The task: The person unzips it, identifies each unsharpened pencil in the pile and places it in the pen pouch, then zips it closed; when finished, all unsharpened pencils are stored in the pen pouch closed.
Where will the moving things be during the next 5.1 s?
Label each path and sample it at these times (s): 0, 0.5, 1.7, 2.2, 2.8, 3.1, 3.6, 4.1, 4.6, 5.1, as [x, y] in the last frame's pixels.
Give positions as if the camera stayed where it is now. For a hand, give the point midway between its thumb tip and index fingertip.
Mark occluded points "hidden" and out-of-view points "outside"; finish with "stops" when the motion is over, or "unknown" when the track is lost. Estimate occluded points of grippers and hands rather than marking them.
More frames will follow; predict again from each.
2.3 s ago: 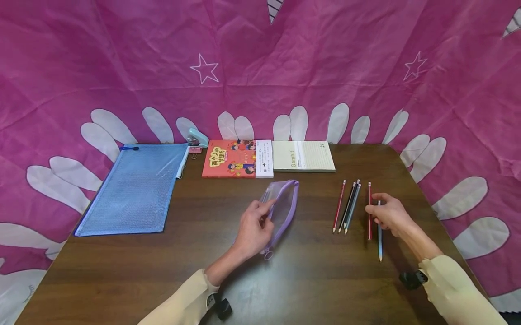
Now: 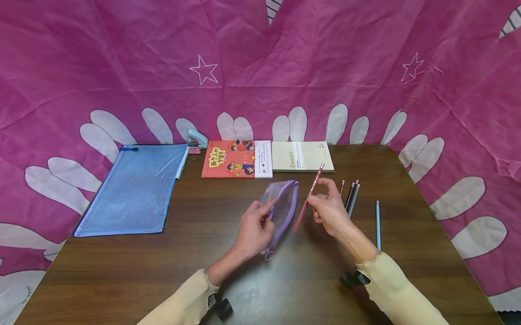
pink-red unsharpened pencil: [309, 197] [298, 200] [285, 208] [282, 209] hidden hidden hidden hidden hidden hidden
translucent purple pen pouch: [278, 213] [277, 213] [277, 212] [276, 212] [276, 213] [276, 213] [277, 218] [274, 221] stops
left hand: [270, 211] [271, 211] [271, 210] [271, 209] [269, 209] [269, 210] [272, 215] [272, 221] [250, 233] [247, 244]
right hand: [310, 193] [299, 196] [282, 207] [280, 209] [278, 213] [280, 229] [303, 200] [296, 198] [298, 200] [300, 202]

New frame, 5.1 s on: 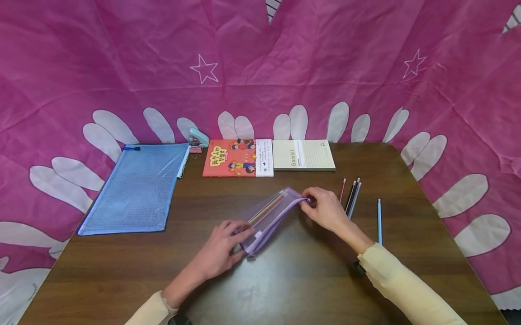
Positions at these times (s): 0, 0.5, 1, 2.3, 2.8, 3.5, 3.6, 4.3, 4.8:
translucent purple pen pouch: [271, 219] [270, 213] [270, 210] [271, 210] [271, 210] [271, 212] [271, 212] [268, 212] [266, 209]
left hand: [248, 242] [242, 230] [239, 226] [238, 226] [237, 225] [236, 227] [236, 227] [230, 222] [226, 219]
right hand: [300, 201] [305, 204] [267, 223] [233, 234] [237, 225] [241, 226] [241, 226] [264, 221] [285, 215]

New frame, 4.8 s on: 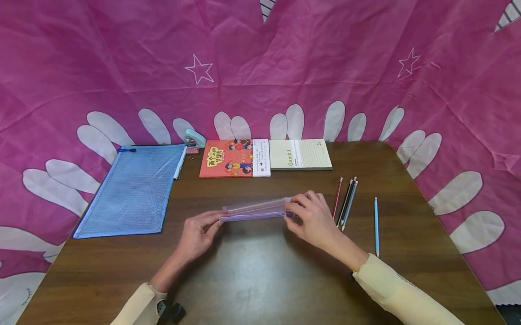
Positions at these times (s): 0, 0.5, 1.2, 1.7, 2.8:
right hand: [282, 215] [296, 213] [305, 214] [308, 218] unknown

